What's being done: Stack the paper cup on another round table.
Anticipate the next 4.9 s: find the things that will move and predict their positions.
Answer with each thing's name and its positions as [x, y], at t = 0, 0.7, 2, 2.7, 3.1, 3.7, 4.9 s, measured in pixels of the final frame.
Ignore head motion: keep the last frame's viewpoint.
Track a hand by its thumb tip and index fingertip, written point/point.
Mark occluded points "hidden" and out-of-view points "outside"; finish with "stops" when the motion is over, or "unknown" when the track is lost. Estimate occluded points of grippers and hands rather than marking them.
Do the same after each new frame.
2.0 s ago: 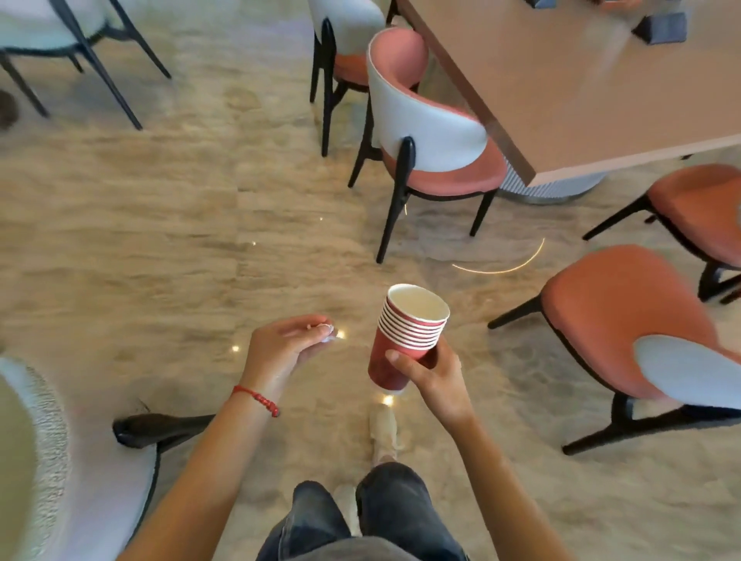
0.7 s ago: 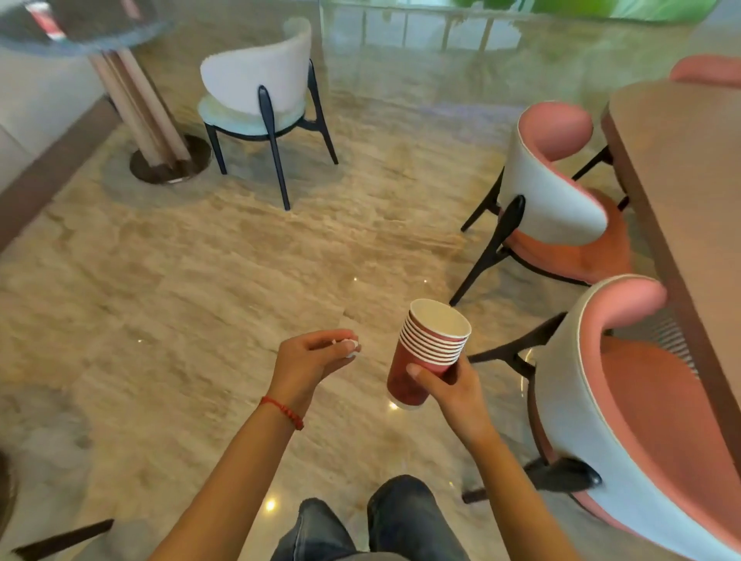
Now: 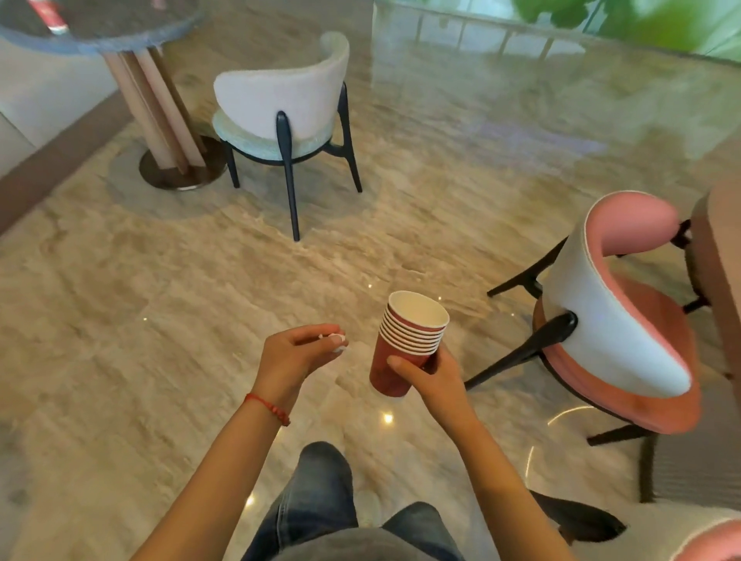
stack of red paper cups: [408, 341] [329, 162] [96, 99] outside outside outside outside
crumpled white wrapper: [338, 340] [277, 167] [52, 116] outside outside outside outside
left hand: [342, 338]/[339, 328] [279, 166]/[276, 159] [54, 114]/[48, 113] outside outside outside outside
right hand: [386, 359]/[405, 327] [316, 175]/[328, 156] [94, 106]/[89, 103] outside outside outside outside

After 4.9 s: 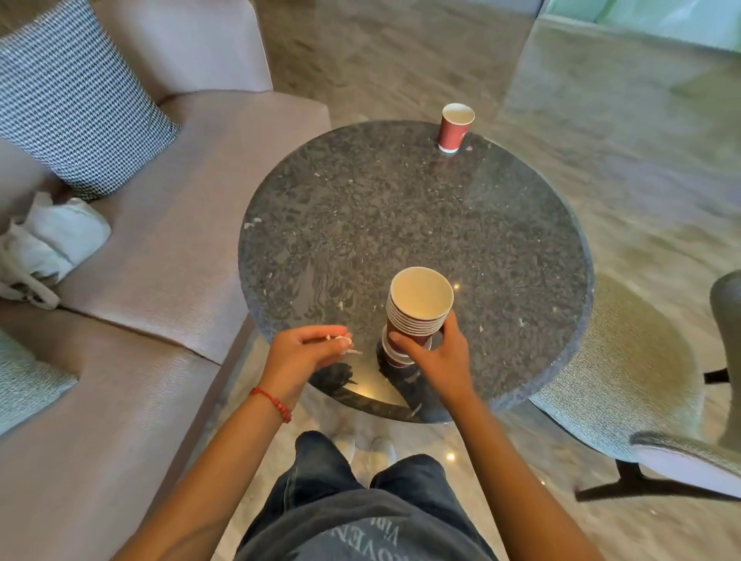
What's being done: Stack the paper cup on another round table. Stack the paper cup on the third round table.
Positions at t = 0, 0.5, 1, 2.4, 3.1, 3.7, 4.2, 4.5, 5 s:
stack of red paper cups: [417, 310] [412, 326] [411, 320] outside outside outside outside outside outside
crumpled white wrapper: [344, 342] [347, 335] [343, 332] outside outside outside outside outside outside
left hand: [345, 340]/[346, 328] [349, 332]/[351, 320] [345, 328]/[347, 317] outside outside outside outside outside outside
right hand: [392, 336]/[424, 300] [387, 353]/[417, 313] [386, 342]/[418, 312] outside outside outside outside outside outside

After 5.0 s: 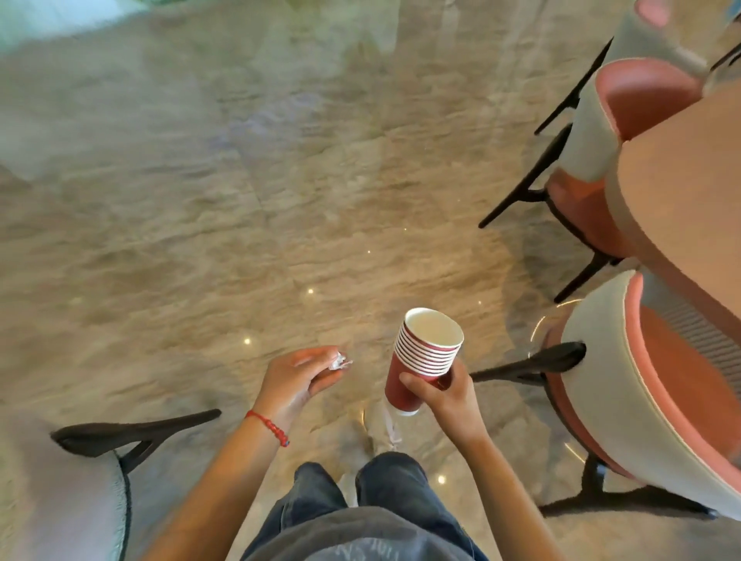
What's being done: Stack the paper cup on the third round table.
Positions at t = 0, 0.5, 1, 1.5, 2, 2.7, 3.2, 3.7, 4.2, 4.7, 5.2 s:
stack of red paper cups: [423, 359] [360, 235] [268, 174] [191, 99] [96, 47] outside outside outside outside outside hidden
crumpled white wrapper: [339, 362] [294, 267] [204, 201] [123, 123] [45, 79] outside outside outside outside outside outside
left hand: [336, 351]/[340, 351] [285, 262]/[291, 258] [196, 197]/[199, 194] [116, 120]/[121, 118] [37, 77]/[39, 74] outside outside outside outside outside outside
right hand: [400, 378]/[416, 351] [350, 256]/[351, 229] [260, 190]/[262, 168] [183, 114]/[186, 97] [95, 58]/[90, 50] outside outside outside outside outside unknown

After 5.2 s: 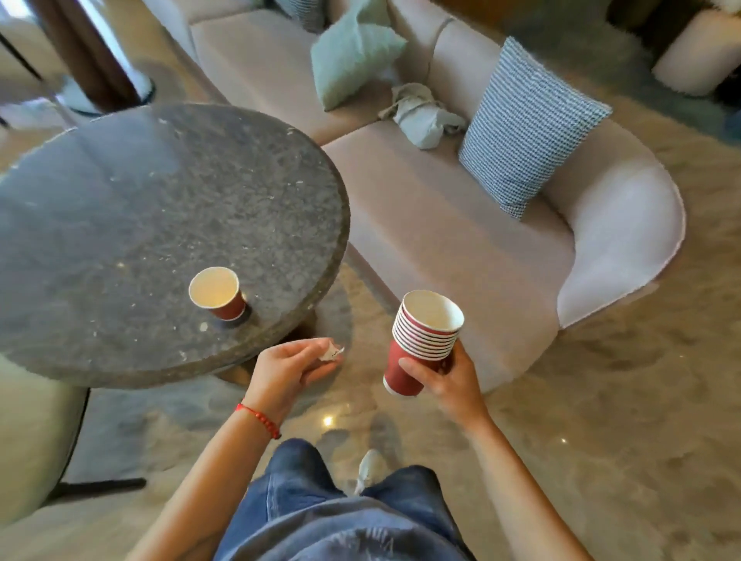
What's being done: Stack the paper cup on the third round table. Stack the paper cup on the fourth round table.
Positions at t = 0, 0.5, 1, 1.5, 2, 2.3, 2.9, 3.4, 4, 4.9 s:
stack of red paper cups: [423, 341] [284, 289] [207, 254] [196, 258] [215, 282] [208, 277] [143, 333] outside outside hidden
crumpled white wrapper: [332, 352] [203, 342] [150, 315] [149, 317] [143, 321] [139, 323] [97, 416] outside outside hidden
red paper cup: [218, 294] [218, 294] [218, 294] [218, 294] [203, 315] [193, 330] [171, 363] hidden hidden hidden
left hand: [325, 343]/[332, 345] [193, 336]/[200, 333] [141, 309]/[149, 306] [139, 313]/[143, 308] [132, 319]/[136, 312] [128, 321]/[131, 314] [80, 420]/[81, 413] outside outside unknown
right hand: [400, 364]/[417, 329] [271, 320]/[280, 284] [192, 286]/[207, 249] [186, 290]/[201, 252] [207, 321]/[211, 265] [197, 316]/[209, 267] [142, 365]/[133, 331] outside outside unknown

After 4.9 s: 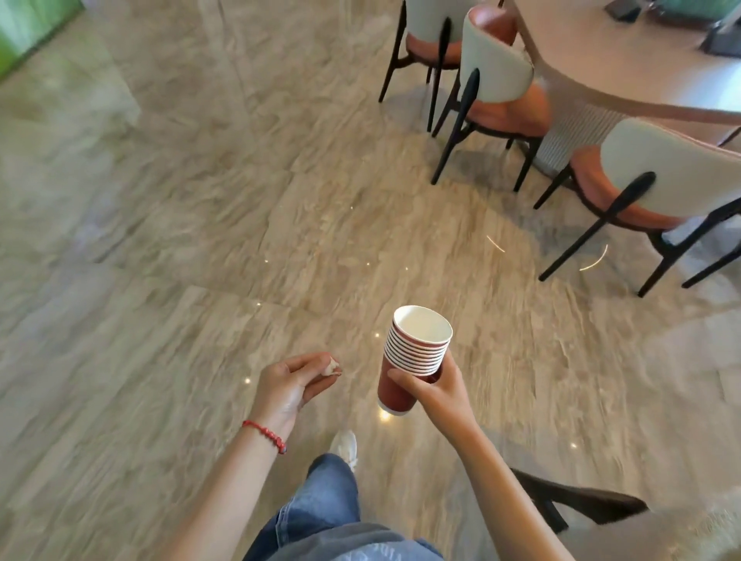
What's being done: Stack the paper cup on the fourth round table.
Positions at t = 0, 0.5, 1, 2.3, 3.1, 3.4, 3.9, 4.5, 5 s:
stack of red paper cups: [413, 357] [411, 198] [412, 99] outside outside outside outside outside outside
crumpled white wrapper: [331, 368] [348, 202] [367, 109] outside outside outside outside outside outside
left hand: [329, 359]/[333, 362] [346, 198]/[349, 196] [365, 104]/[367, 106] outside outside outside outside outside outside
right hand: [389, 374]/[408, 343] [393, 207]/[408, 193] [398, 104]/[410, 98] outside outside outside outside outside outside

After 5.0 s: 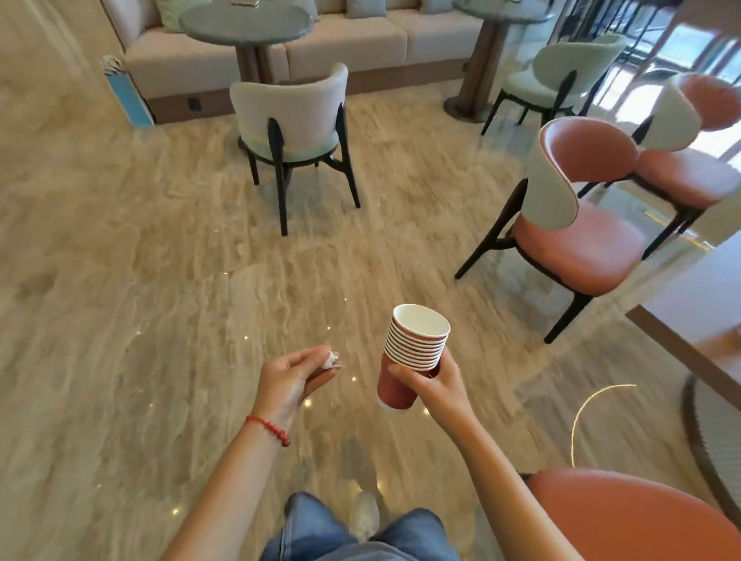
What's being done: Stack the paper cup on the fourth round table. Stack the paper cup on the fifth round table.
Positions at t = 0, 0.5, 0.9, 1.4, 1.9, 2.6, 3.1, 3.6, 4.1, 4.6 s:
stack of red paper cups: [412, 355] [500, 274] [553, 268] [677, 308] outside outside outside outside outside outside
crumpled white wrapper: [331, 361] [434, 254] [502, 228] [621, 254] [727, 256] outside outside outside outside outside
left hand: [327, 352]/[331, 352] [434, 245]/[437, 246] [506, 223]/[507, 224] [626, 249]/[628, 251] [730, 251]/[736, 252] outside outside outside outside outside
right hand: [389, 369]/[408, 340] [476, 274]/[502, 262] [528, 259]/[559, 263] [649, 288]/[680, 310] outside outside outside outside outside outside

